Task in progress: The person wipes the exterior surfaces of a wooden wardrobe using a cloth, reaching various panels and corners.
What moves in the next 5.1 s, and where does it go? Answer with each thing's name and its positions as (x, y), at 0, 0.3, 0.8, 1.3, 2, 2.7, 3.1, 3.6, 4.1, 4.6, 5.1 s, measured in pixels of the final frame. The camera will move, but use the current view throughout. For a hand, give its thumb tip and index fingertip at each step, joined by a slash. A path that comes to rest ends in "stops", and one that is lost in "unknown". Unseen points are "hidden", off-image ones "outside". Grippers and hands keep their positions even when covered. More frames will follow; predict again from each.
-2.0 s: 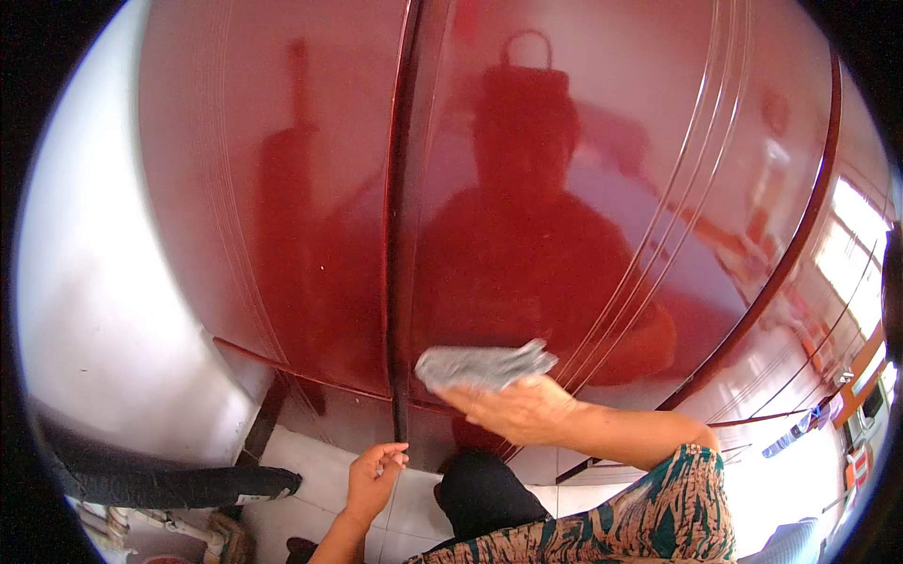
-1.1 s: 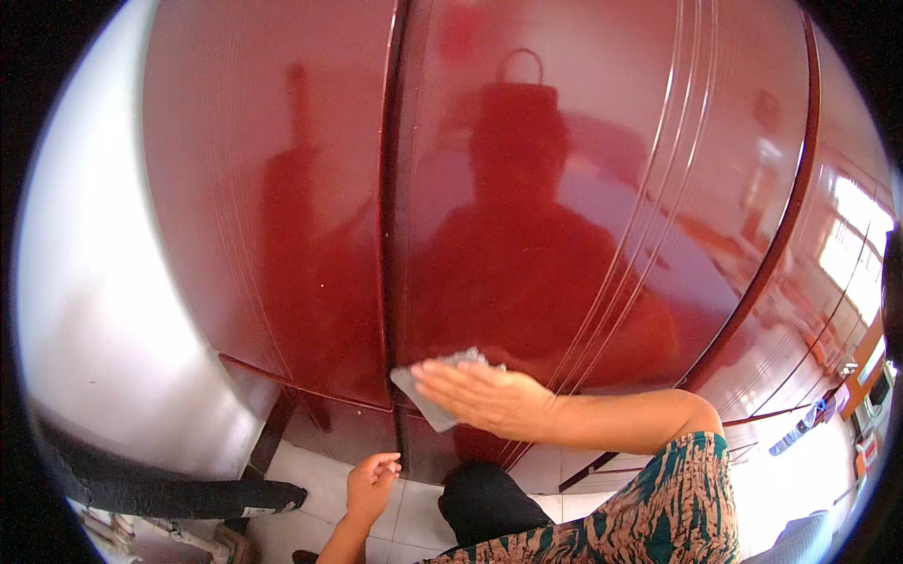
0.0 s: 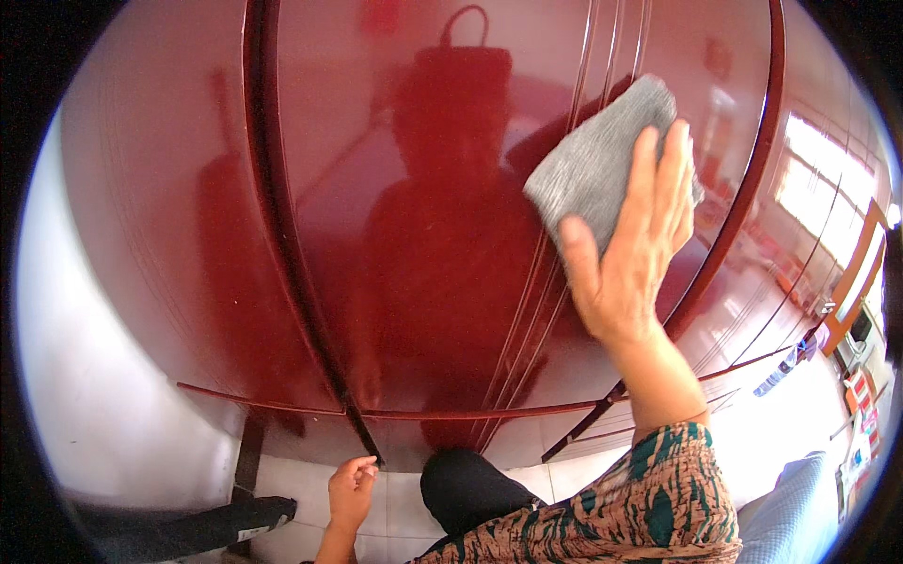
grey cleaning cloth: (610, 172) (474, 364) (648, 307) (605, 364) (414, 413) (495, 427) (559, 423) (383, 439) (444, 450) (487, 461) (446, 470)
left hand: (372, 469)/(373, 459) (375, 472)/(377, 462) (375, 476)/(378, 466) (383, 486)/(386, 475) (388, 488)/(391, 475) (383, 489)/(385, 477) (392, 496)/(393, 484) (393, 493)/(393, 480) (389, 496)/(389, 483) (395, 500)/(397, 486) (387, 508)/(385, 489)
right hand: (552, 235)/(637, 147) (469, 398)/(463, 345) (605, 334)/(672, 290) (565, 394)/(626, 355) (421, 435)/(397, 414) (508, 447)/(477, 435) (565, 443)/(535, 438) (402, 459)/(371, 444) (468, 465)/(442, 454) (505, 475)/(488, 470) (464, 484)/(442, 483)

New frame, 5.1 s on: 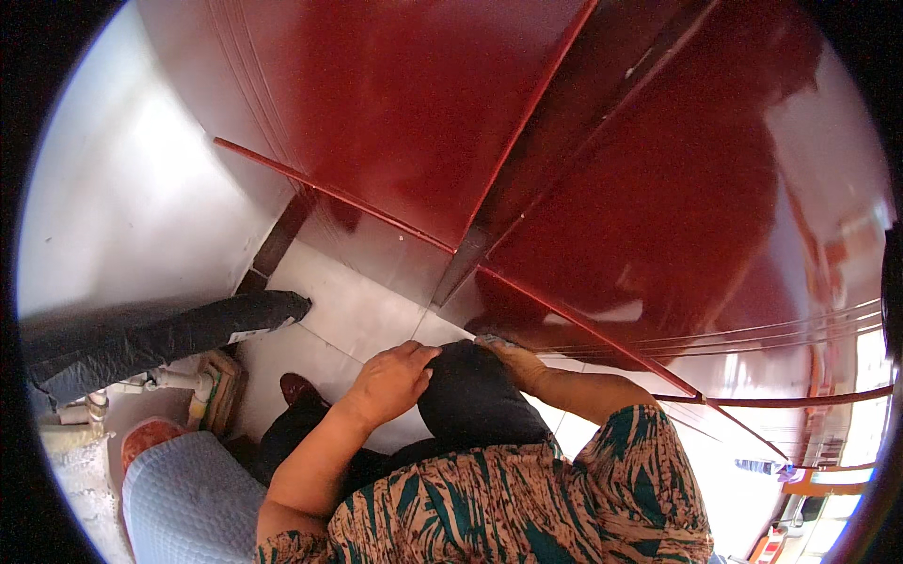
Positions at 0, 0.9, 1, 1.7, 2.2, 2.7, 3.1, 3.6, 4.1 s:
grey cleaning cloth: (492, 341) (571, 412) (564, 415) (515, 362) (483, 349) (441, 335) (458, 329) (441, 303) (416, 311)
left hand: (427, 374)/(436, 350) (439, 378)/(448, 352) (439, 378)/(448, 350) (438, 380)/(445, 351) (437, 382)/(445, 350) (439, 382)/(446, 351) (435, 366)/(436, 338) (405, 331)/(409, 290) (399, 318)/(400, 290)
right hand: (501, 366)/(480, 352) (572, 409)/(567, 408) (573, 405)/(566, 405) (534, 360)/(524, 351) (502, 346)/(494, 340) (456, 326)/(454, 329) (471, 324)/(464, 333) (457, 329)/(443, 315) (451, 321)/(422, 308)

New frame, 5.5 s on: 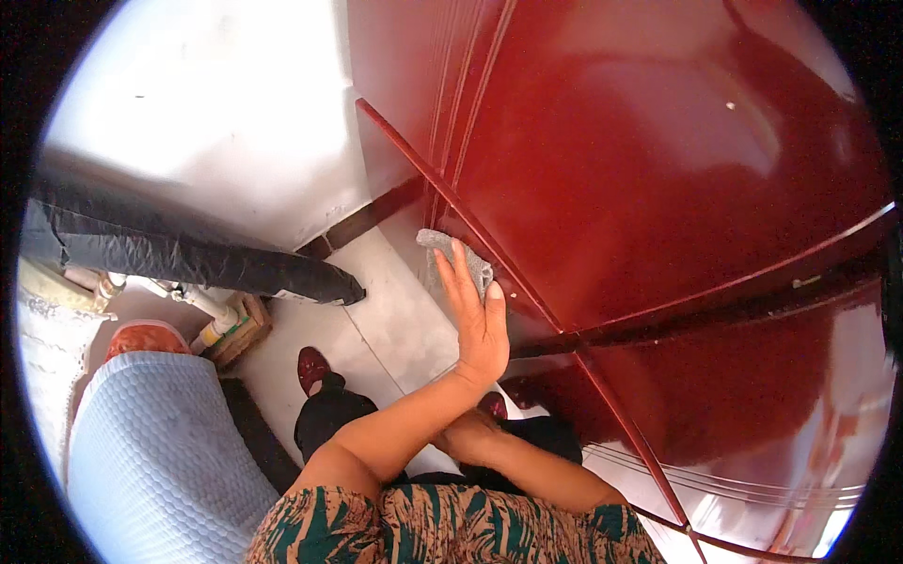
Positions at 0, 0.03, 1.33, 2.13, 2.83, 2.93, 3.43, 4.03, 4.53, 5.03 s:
grey cleaning cloth: (460, 259) (458, 256) (381, 190) (388, 237) (434, 285) (440, 287) (465, 315) (464, 322) (432, 295) (433, 232)
left hand: (484, 279)/(444, 242) (492, 282)/(449, 243) (371, 177)/(361, 170) (382, 229)/(382, 231) (435, 279)/(441, 280) (441, 280)/(447, 282) (454, 303)/(484, 296) (456, 305)/(486, 295) (419, 280)/(441, 276) (467, 256)/(425, 227)
right hand: (428, 437)/(430, 417) (429, 440)/(430, 420) (433, 457)/(425, 429) (438, 457)/(433, 429) (429, 449)/(426, 426) (427, 450)/(426, 429) (412, 450)/(413, 436) (427, 454)/(429, 440) (431, 454)/(430, 434) (427, 448)/(428, 433)

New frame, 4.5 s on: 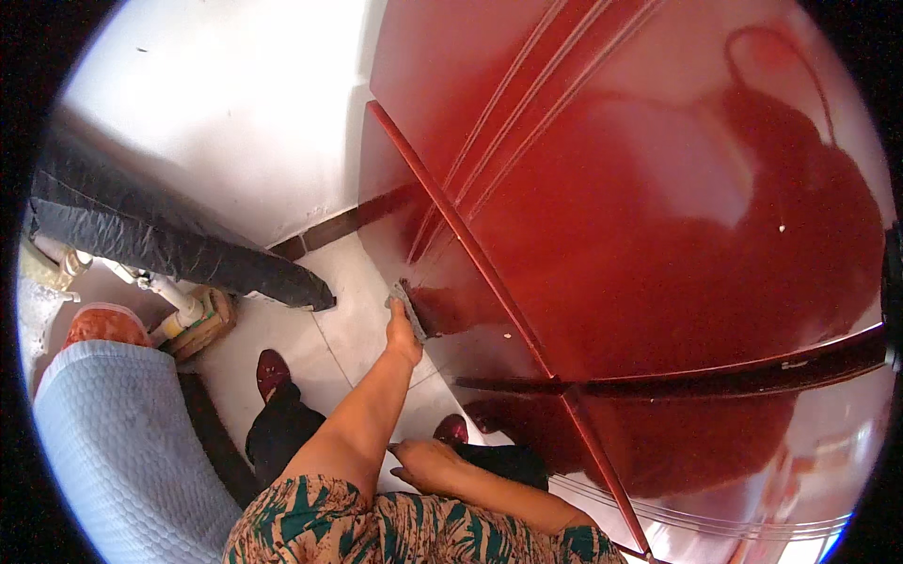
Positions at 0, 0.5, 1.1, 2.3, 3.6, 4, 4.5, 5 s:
grey cleaning cloth: (406, 310) (429, 255) (505, 348) (493, 349) (471, 335) (444, 360) (416, 321) (424, 246)
left hand: (396, 294)/(418, 292) (463, 285)/(420, 247) (537, 405)/(511, 344) (499, 372)/(481, 333) (474, 355)/(456, 318) (436, 353)/(429, 345) (408, 311)/(415, 303) (436, 263)/(409, 228)

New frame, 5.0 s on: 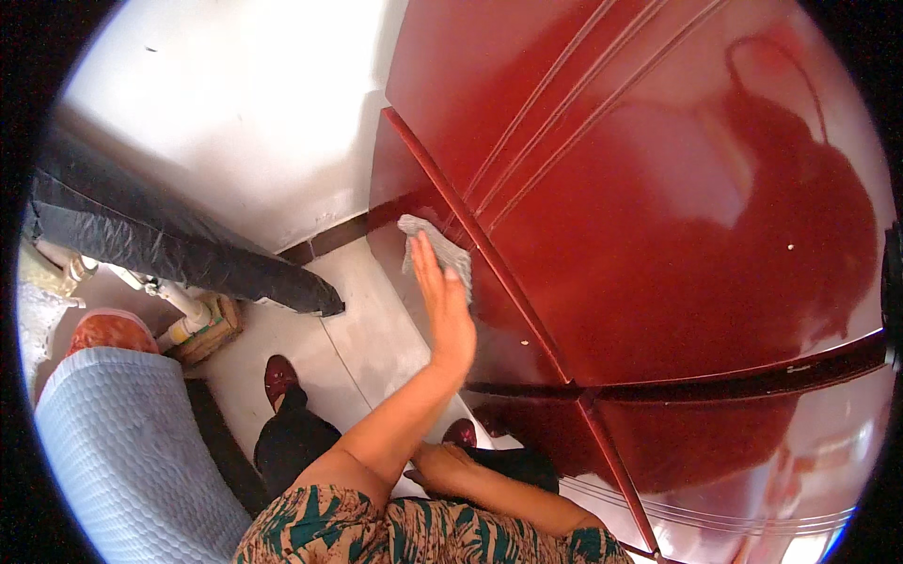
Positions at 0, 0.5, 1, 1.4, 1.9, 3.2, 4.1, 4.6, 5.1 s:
grey cleaning cloth: (437, 252) (440, 222) (395, 256) (442, 355) (448, 300) (419, 86) outside hidden (803, 215)
left hand: (449, 270)/(422, 235) (454, 246)/(425, 203) (394, 253)/(379, 245) (438, 340)/(453, 340) (440, 290)/(428, 277) (416, 60)/(390, 48) outside unknown
right hand: (408, 474)/(409, 457) (405, 479)/(399, 458) (402, 483)/(397, 459) (404, 473)/(403, 452) (393, 456)/(392, 434) (387, 461)/(393, 444) (387, 456)/(390, 441) (388, 460)/(390, 444) (388, 450)/(389, 433)

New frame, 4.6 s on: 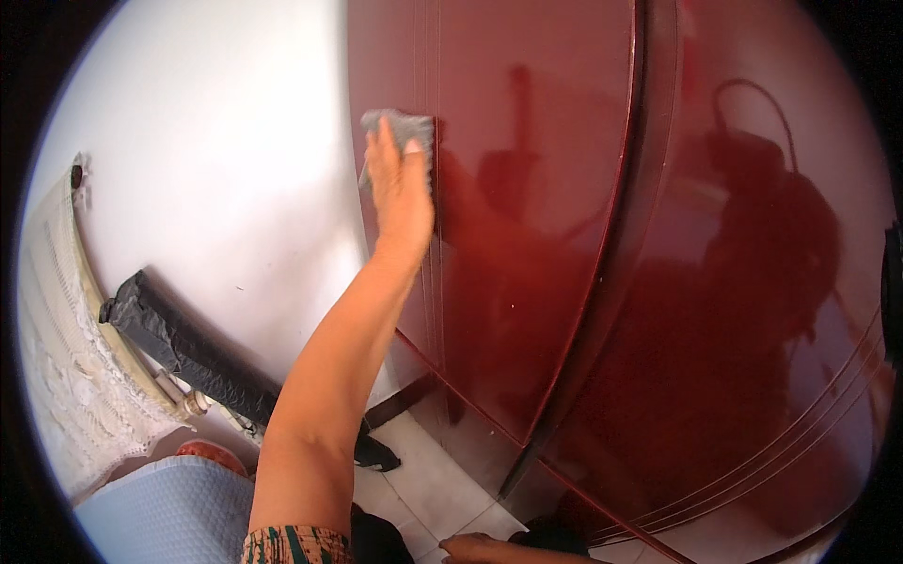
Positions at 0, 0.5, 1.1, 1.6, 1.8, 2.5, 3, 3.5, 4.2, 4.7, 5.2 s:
grey cleaning cloth: (401, 145) (518, 273) (404, 300) (501, 374) (441, 310) (503, 398) (484, 300) (422, 317) (421, 335) (477, 404) (537, 439)
left hand: (411, 142)/(382, 122) (548, 337)/(546, 259) (402, 293)/(381, 276) (533, 415)/(511, 362) (463, 333)/(425, 291) (533, 441)/(515, 392) (529, 344)/(496, 281) (442, 329)/(409, 304) (440, 345)/(410, 324) (499, 429)/(468, 394) (554, 466)/(556, 434)
right hand: (445, 562)/(448, 553) (447, 558)/(448, 547) (443, 561)/(448, 551) (449, 563)/(454, 554) outside/(452, 553) outside/(451, 556) outside/(449, 551) outside/(455, 551) outside/(451, 550) outside/(453, 553) outside/(439, 537)

